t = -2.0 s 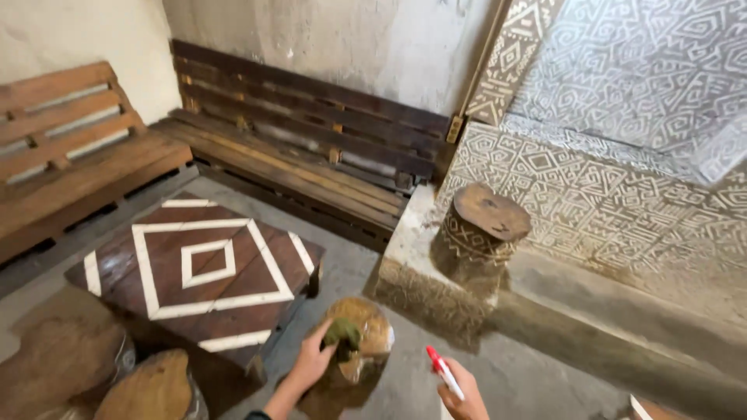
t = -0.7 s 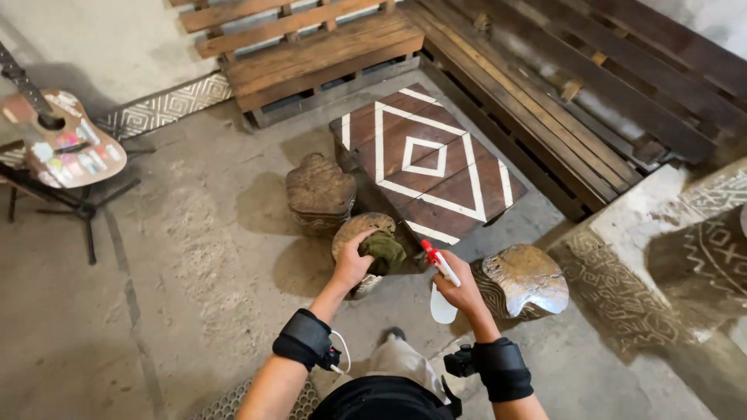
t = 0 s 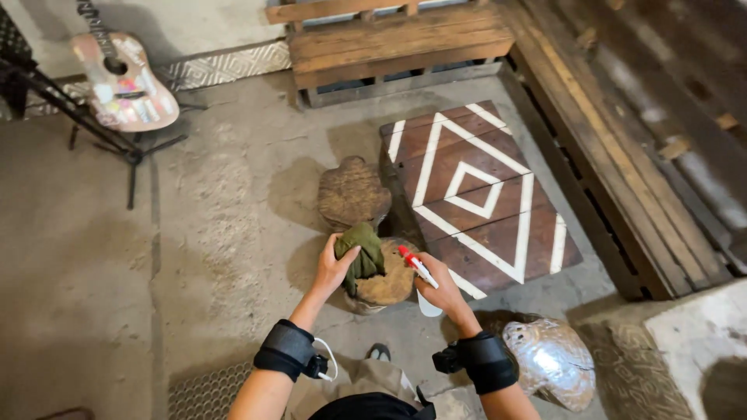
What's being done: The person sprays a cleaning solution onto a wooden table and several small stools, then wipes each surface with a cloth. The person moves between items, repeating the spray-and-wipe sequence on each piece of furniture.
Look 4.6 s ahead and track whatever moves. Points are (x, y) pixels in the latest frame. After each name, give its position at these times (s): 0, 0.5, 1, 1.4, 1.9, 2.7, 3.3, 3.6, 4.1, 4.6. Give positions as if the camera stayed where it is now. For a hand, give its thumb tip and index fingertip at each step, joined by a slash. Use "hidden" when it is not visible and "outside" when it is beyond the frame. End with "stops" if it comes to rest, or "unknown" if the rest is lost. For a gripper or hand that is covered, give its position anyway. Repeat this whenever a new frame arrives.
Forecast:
olive green cloth: (361, 251) (318, 211) (274, 171) (286, 134) (292, 107) (281, 123) (261, 127) (279, 110) (282, 79) (314, 148)
white spray bottle with red nozzle: (425, 281) (371, 249) (315, 216) (324, 172) (305, 139) (238, 136) (225, 126) (254, 110) (270, 87) (286, 115)
left hand: (358, 247)/(348, 239) (318, 224)/(309, 192) (270, 170)/(277, 163) (283, 134)/(293, 117) (289, 112)/(295, 100) (273, 122)/(287, 117) (263, 135)/(268, 140) (231, 119)/(256, 94) (267, 97)/(289, 82) (288, 121)/(302, 118)
right hand: (420, 279)/(411, 263) (366, 247)/(364, 228) (314, 210)/(315, 196) (321, 170)/(325, 154) (303, 134)/(312, 123) (241, 133)/(256, 123) (227, 128)/(242, 110) (263, 112)/(278, 108) (259, 79)/(289, 75) (313, 146)/(322, 149)

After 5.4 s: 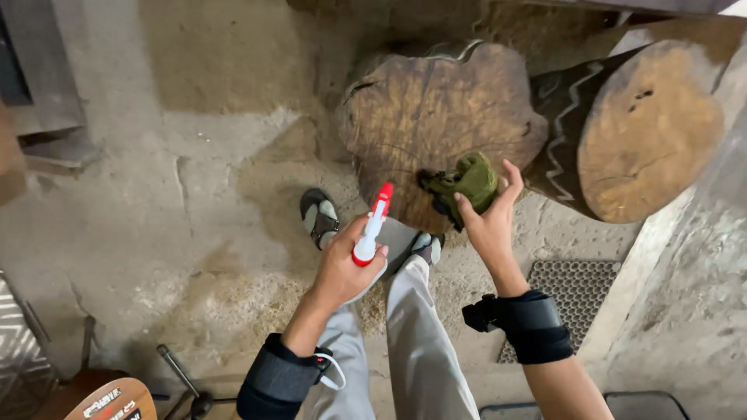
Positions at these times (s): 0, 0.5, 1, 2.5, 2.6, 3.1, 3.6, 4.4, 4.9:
olive green cloth: (467, 187) (469, 135) (398, 187) (463, 95) (412, 89) (439, 180) (383, 195) (459, 142) (368, 171)
white spray bottle with red nozzle: (368, 245) (336, 227) (329, 234) (343, 239) (335, 239) (368, 260) (376, 273) (374, 268) (354, 252)
left hand: (384, 250)/(375, 215) (352, 232)/(345, 196) (345, 240)/(332, 203) (357, 245)/(349, 207) (350, 244)/(340, 205) (381, 265)/(372, 230) (388, 275)/(377, 243) (390, 271)/(379, 242) (368, 254)/(355, 221)
right hand: (460, 196)/(508, 161) (470, 128)/(497, 98) (400, 199)/(390, 181) (458, 103)/(473, 67) (414, 102)/(417, 64) (458, 196)/(440, 179) (396, 212)/(372, 191) (461, 154)/(470, 120) (376, 190)/(363, 163)

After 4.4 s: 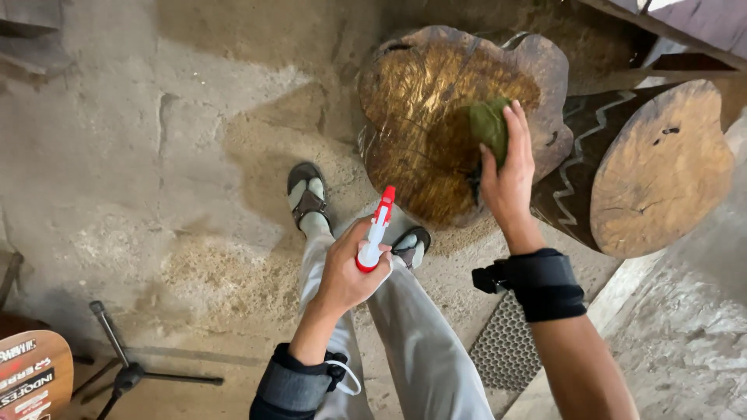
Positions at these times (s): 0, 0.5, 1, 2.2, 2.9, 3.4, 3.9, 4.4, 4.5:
olive green cloth: (490, 131) (383, 143) (497, 160) (543, 200) (561, 156) (507, 181) (468, 178) (570, 142) (572, 133)
white spray bottle with red nozzle: (371, 249) (353, 225) (392, 233) (480, 231) (470, 181) (458, 171) (434, 183) (463, 196) (480, 194)
left hand: (388, 254)/(383, 220) (369, 231)/(362, 190) (403, 241)/(402, 205) (486, 244)/(495, 206) (474, 194)/(490, 159) (463, 187)/(481, 153) (441, 198)/(456, 160) (472, 211)/(478, 162) (492, 204)/(492, 161)
right hand: (488, 145)/(509, 107) (387, 167)/(381, 131) (496, 186)/(502, 150) (530, 225)/(560, 201) (534, 168)/(575, 151) (502, 209)/(511, 178) (454, 212)/(452, 174) (561, 172)/(584, 134) (569, 162)/(589, 122)

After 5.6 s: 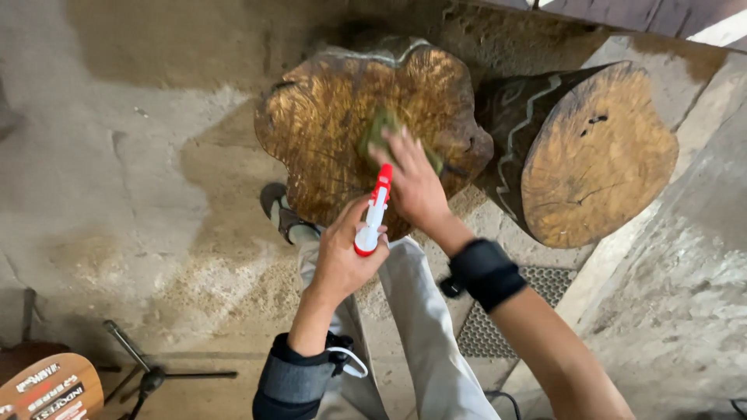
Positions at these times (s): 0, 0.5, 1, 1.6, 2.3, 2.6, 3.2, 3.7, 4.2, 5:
olive green cloth: (385, 138) (447, 94) (405, 159) (265, 92) (282, 117) (329, 182) (330, 96) (367, 155) (330, 202) (319, 84)
white spray bottle with red nozzle: (369, 232) (328, 238) (276, 240) (266, 242) (267, 252) (271, 253) (272, 255) (294, 257) (309, 264) (310, 262)
left hand: (384, 238)/(374, 195) (341, 243)/(330, 202) (292, 245)/(275, 204) (283, 247)/(265, 204) (284, 254)/(264, 214) (288, 256)/(266, 216) (288, 259)/(272, 223) (309, 261)/(291, 225) (326, 266)/(307, 231) (329, 266)/(313, 234)
right hand: (402, 177)/(372, 144) (430, 127)/(443, 82) (420, 192)/(414, 151) (296, 149)/(258, 115) (316, 155)/(280, 119) (365, 206)/(334, 182) (358, 133)/(332, 80) (410, 158)/(387, 142) (365, 218)/(332, 199) (365, 134)/(323, 105)

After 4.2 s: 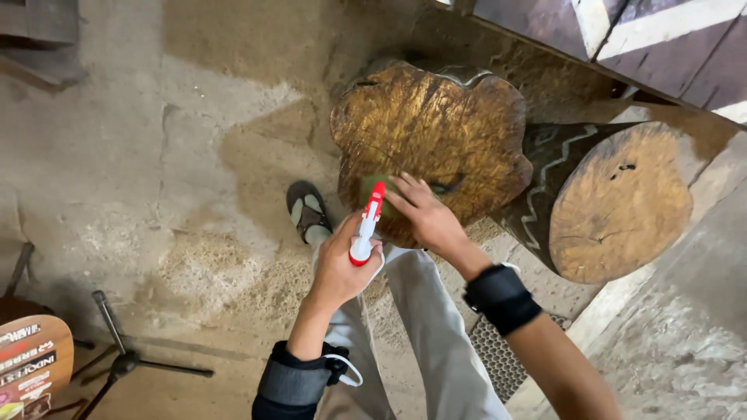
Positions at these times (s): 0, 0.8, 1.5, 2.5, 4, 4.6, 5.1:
olive green cloth: (383, 195) (398, 89) (388, 141) (454, 161) (507, 235) (420, 194) (501, 151)
white spray bottle with red nozzle: (364, 243) (364, 242) (381, 261) (402, 295) (398, 308) (439, 289) (484, 264)
left hand: (379, 248)/(369, 212) (380, 249)/(372, 217) (395, 267)/(382, 234) (410, 303)/(401, 276) (407, 318)/(391, 285) (446, 294)/(437, 262) (495, 276)/(473, 236)
right hand: (411, 216)/(387, 192) (426, 140)/(399, 107) (421, 170)/(391, 141) (476, 194)/(468, 161) (530, 257)/(520, 234) (432, 223)/(409, 207) (534, 163)/(515, 138)

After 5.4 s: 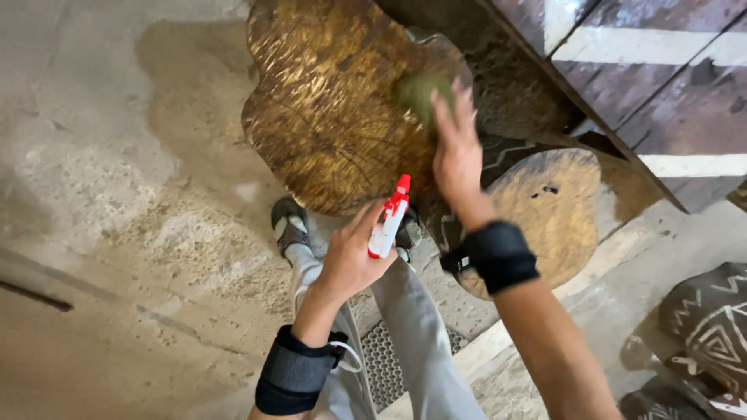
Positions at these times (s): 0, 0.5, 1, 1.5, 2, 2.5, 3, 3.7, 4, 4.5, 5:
olive green cloth: (425, 97) (517, 226) (560, 271) (542, 199) (583, 196) (545, 256) (600, 184) (546, 158) (484, 265) (554, 257) (487, 282)
white spray bottle with red nozzle: (384, 232) (429, 268) (473, 285) (475, 278) (494, 274) (518, 266) (495, 269) (472, 275) (464, 295) (429, 327) (419, 341)
left hand: (393, 245)/(388, 198) (430, 282)/(437, 239) (469, 301)/(479, 261) (470, 294)/(484, 251) (492, 291)/(504, 249) (521, 280)/(527, 243) (495, 285)/(497, 244) (475, 290)/(479, 252) (465, 308)/(472, 271) (429, 344)/(435, 308) (418, 357)/(421, 325)
right hand: (449, 127)/(438, 93) (516, 264)/(531, 237) (543, 295)/(589, 287) (516, 221)/(549, 194) (574, 223)/(602, 198) (552, 286)/(557, 262) (573, 203)/(608, 177) (545, 194)/(549, 159) (504, 299)/(490, 272) (543, 275)/(569, 252) (497, 311)/(496, 287)

